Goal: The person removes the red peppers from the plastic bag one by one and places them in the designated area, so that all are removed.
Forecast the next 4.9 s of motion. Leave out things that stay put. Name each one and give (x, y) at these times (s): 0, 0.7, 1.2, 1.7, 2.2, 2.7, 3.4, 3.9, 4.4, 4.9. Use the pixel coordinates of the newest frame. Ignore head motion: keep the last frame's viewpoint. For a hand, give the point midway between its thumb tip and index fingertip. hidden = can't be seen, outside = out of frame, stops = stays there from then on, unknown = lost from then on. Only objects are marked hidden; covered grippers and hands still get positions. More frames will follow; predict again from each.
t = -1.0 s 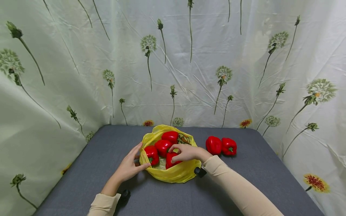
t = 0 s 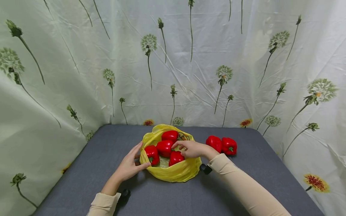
red bell pepper: (177, 159) (173, 160) (171, 160) (171, 159) (174, 157) (184, 150) (207, 135) (223, 131) (234, 132) (239, 135)
right hand: (176, 153) (174, 161) (171, 161) (170, 159) (173, 155) (184, 146) (209, 131) (227, 127) (238, 128) (245, 133)

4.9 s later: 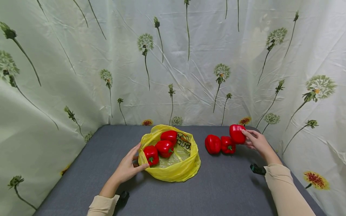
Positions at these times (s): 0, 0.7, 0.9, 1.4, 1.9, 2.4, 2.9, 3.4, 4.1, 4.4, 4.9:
red bell pepper: (238, 134) (242, 136) (242, 138) (243, 142) (243, 146) stops
right hand: (243, 131) (248, 135) (249, 137) (248, 141) (249, 143) (250, 144) (249, 143) (249, 143) (249, 143) (249, 142) (251, 132)

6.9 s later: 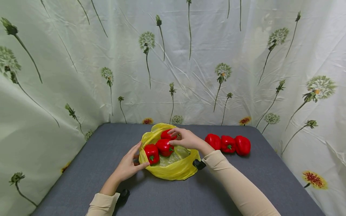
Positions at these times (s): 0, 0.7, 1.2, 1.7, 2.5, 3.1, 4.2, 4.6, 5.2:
red bell pepper: (152, 154) (152, 154) (152, 154) (152, 155) (152, 156) (152, 156) (154, 149) (162, 141) (181, 137)
right hand: (167, 139) (155, 145) (148, 148) (149, 152) (151, 151) (151, 156) (153, 149) (162, 139) (180, 131)

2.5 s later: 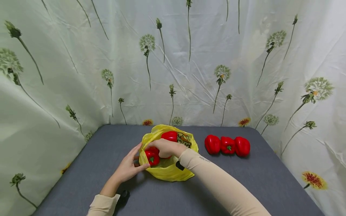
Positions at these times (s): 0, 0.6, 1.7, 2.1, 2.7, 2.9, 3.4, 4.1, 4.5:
red bell pepper: (152, 157) (152, 157) (154, 150) (162, 142) (181, 137) (187, 136) (200, 137) (211, 142) (215, 148)
right hand: (151, 152) (151, 157) (153, 150) (162, 140) (180, 132) (187, 131) (202, 132) (214, 137) (218, 143)

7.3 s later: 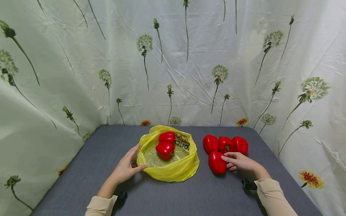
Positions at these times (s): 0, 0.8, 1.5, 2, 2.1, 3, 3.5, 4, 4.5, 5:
right hand: (221, 159) (223, 158) (227, 145) (223, 132) (221, 131) (197, 129) (183, 134) (173, 138) (167, 142) (164, 143)

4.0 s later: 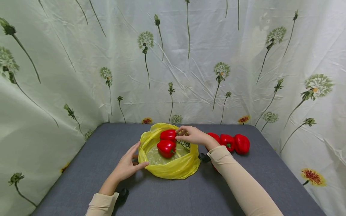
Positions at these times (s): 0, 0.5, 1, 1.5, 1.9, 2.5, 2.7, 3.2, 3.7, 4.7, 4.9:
red bell pepper: (166, 148) (166, 148) (166, 148) (165, 150) (164, 151) (163, 151) (162, 152) (159, 153) stops
right hand: (174, 136) (168, 140) (165, 141) (163, 143) (163, 144) (163, 145) (162, 148) (161, 151) (158, 151) (155, 153) (155, 153)

